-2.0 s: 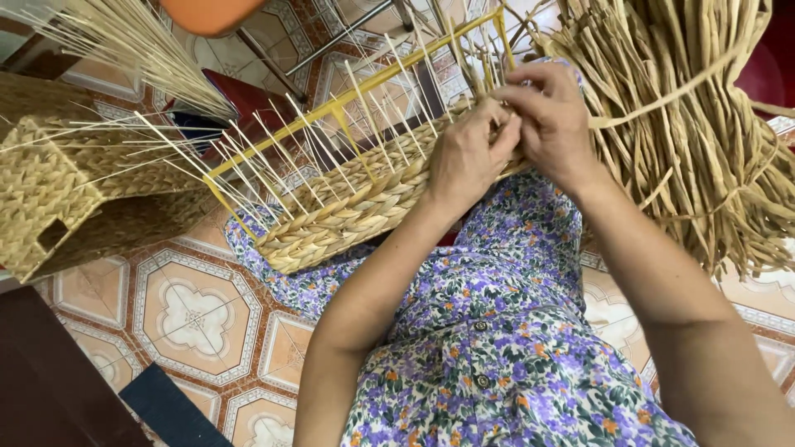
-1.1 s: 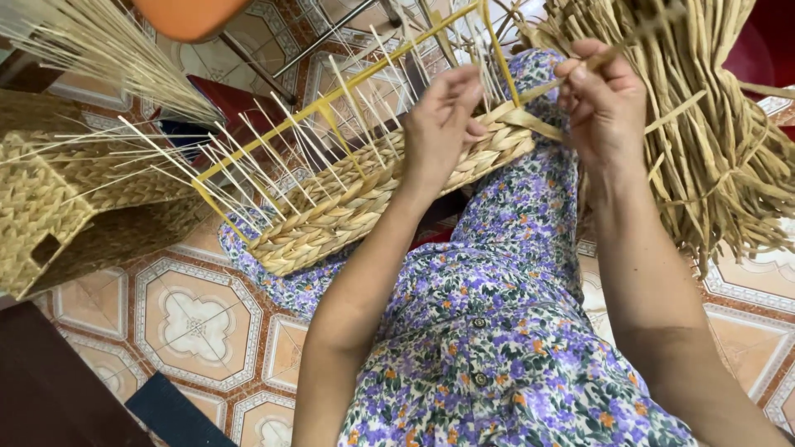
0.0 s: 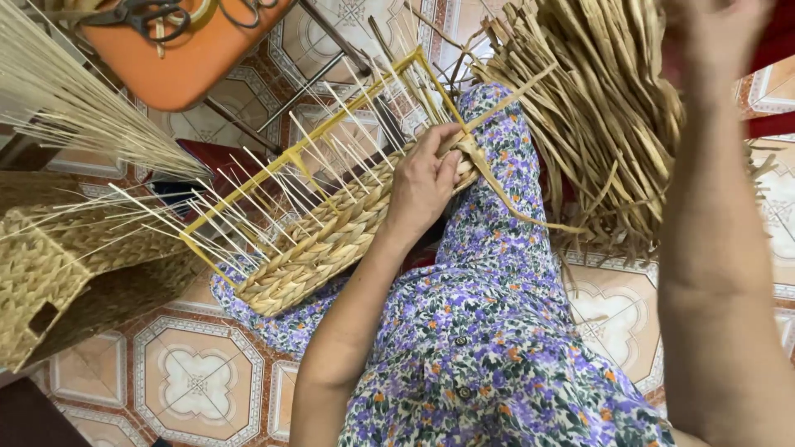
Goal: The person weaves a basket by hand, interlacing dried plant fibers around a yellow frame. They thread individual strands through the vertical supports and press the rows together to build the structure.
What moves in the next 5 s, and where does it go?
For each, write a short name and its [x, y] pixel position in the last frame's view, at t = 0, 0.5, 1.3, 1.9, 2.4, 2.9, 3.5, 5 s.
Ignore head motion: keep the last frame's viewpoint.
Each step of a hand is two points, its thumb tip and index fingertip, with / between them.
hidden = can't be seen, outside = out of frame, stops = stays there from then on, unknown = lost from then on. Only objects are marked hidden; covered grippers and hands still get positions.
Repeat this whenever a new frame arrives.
woven basket with yellow frame: [338, 199] [344, 199] [340, 210] [331, 200] [334, 195] [335, 193] [332, 194] [345, 224]
long dried fiber strand: hidden hidden [489, 141] [453, 151] [478, 121] [468, 125] [492, 118] [288, 277]
left hand: [458, 150]/[456, 127] [460, 149]/[456, 126] [437, 133]/[437, 113] [462, 149]/[467, 136] [451, 130]/[452, 135] [443, 129]/[455, 139] [454, 127]/[462, 136] [271, 311]/[273, 308]
right hand: [645, 16]/[647, 14] [634, 23]/[632, 7] [533, 150]/[521, 133] [473, 156]/[479, 131] [491, 119]/[492, 111] [472, 122]/[467, 117] [486, 173]/[491, 165] [473, 205]/[446, 157]

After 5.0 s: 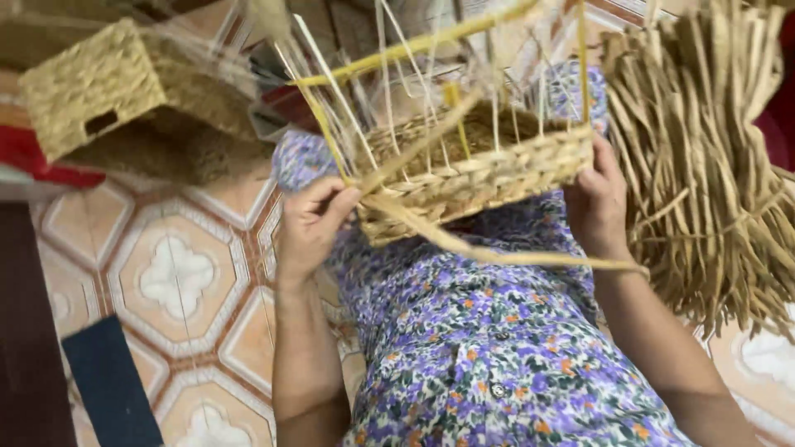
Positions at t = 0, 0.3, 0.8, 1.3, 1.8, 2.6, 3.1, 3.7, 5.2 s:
woven basket with yellow frame: [460, 143] [454, 151] [453, 163] [448, 164] [443, 165] [442, 168] [444, 164] stops
long dried fiber strand: [416, 149] [444, 139] [498, 173] [492, 164] [485, 153] [512, 180] [512, 180] hidden hidden
left hand: [355, 193]/[356, 192] [360, 211]/[334, 171] [372, 218]/[374, 208] [368, 205]/[374, 206] [383, 213]/[393, 195] [401, 218]/[400, 210] [372, 203]/[383, 198] [404, 206]/[412, 197] [415, 194]/[409, 196]
right hand: [587, 172]/[571, 127] [562, 185]/[565, 136] [445, 213]/[432, 201] [398, 226]/[405, 224] [438, 210]/[432, 179] [425, 217]/[418, 204] [417, 173]/[420, 179] [443, 217]/[451, 187] [456, 202]/[453, 168]

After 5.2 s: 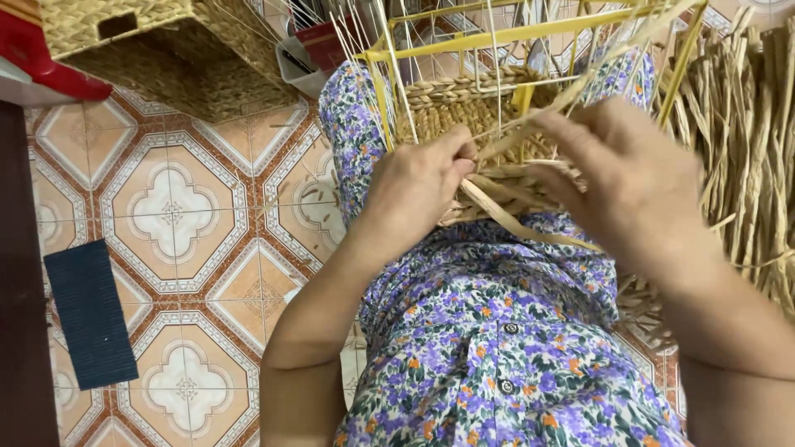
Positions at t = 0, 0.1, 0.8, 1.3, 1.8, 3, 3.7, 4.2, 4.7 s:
left hand: [475, 160]/[467, 162] [486, 173]/[496, 146] [466, 153]/[477, 156] [449, 161]/[441, 131] [508, 177]/[503, 161] [510, 162]/[518, 150] [511, 184]/[514, 146] [505, 175]/[489, 171] [514, 152]/[514, 146]
right hand: [525, 175]/[532, 135] [552, 164]/[551, 125] [591, 187]/[595, 174] [560, 209]/[598, 154] [550, 188]/[557, 168] [539, 170]/[550, 150] [571, 194]/[587, 182] [531, 162]/[523, 137] [551, 110]/[547, 100]

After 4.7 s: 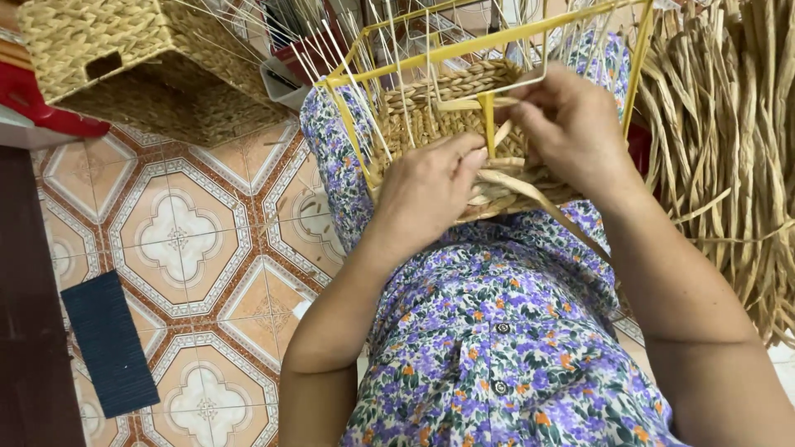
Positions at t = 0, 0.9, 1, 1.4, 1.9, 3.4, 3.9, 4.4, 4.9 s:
woven basket with yellow frame: [487, 127] [476, 127] [480, 128] [478, 136] [481, 133] [476, 142] [481, 138] [485, 134] [480, 128]
left hand: [481, 154]/[481, 149] [469, 178]/[502, 142] [469, 180]/[508, 142] [490, 174]/[502, 161] [492, 166]/[492, 155] [506, 158]/[516, 156] [524, 175]/[526, 165] [530, 163]/[525, 158] [525, 158]/[534, 147]
right hand: [515, 109]/[511, 100] [676, 180]/[661, 186] [577, 210]/[580, 196] [570, 184]/[573, 173] [544, 157]/[553, 137] [583, 175]/[593, 152] [561, 162]/[545, 134] [558, 176]/[568, 154] [583, 160]/[617, 150]

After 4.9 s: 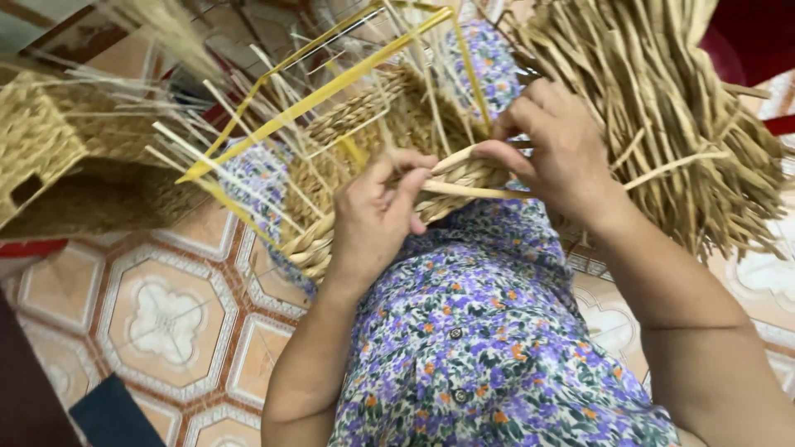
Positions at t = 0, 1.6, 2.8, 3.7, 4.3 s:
wide pale fiber strand: hidden hidden [606, 115] [611, 116] [619, 181]
left hand: [420, 171]/[426, 158] [390, 216]/[373, 183] [427, 189]/[419, 180] [440, 170]/[433, 154] [430, 166]/[429, 160]

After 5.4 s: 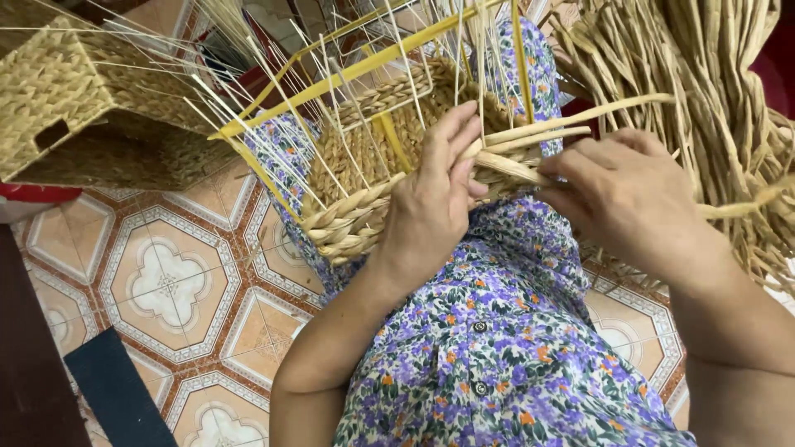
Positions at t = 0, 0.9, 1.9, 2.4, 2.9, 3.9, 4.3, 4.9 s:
wide pale fiber strand: [706, 211] [620, 89] [630, 110] [650, 93] [721, 109] [705, 109] [713, 114] [724, 114]
left hand: [466, 154]/[462, 107] [500, 162]/[499, 146] [501, 135]/[502, 117] [512, 126]/[513, 116] [532, 146]/[515, 141] [517, 131]/[521, 118] [513, 154]/[536, 120] [516, 138]/[526, 121]
right hand: [539, 200]/[549, 165] [529, 127]/[525, 108] [583, 128]/[597, 116] [547, 184]/[560, 163] [564, 125]/[577, 116] [546, 113]/[543, 102] [581, 113]/[583, 85] [575, 99]/[570, 91]

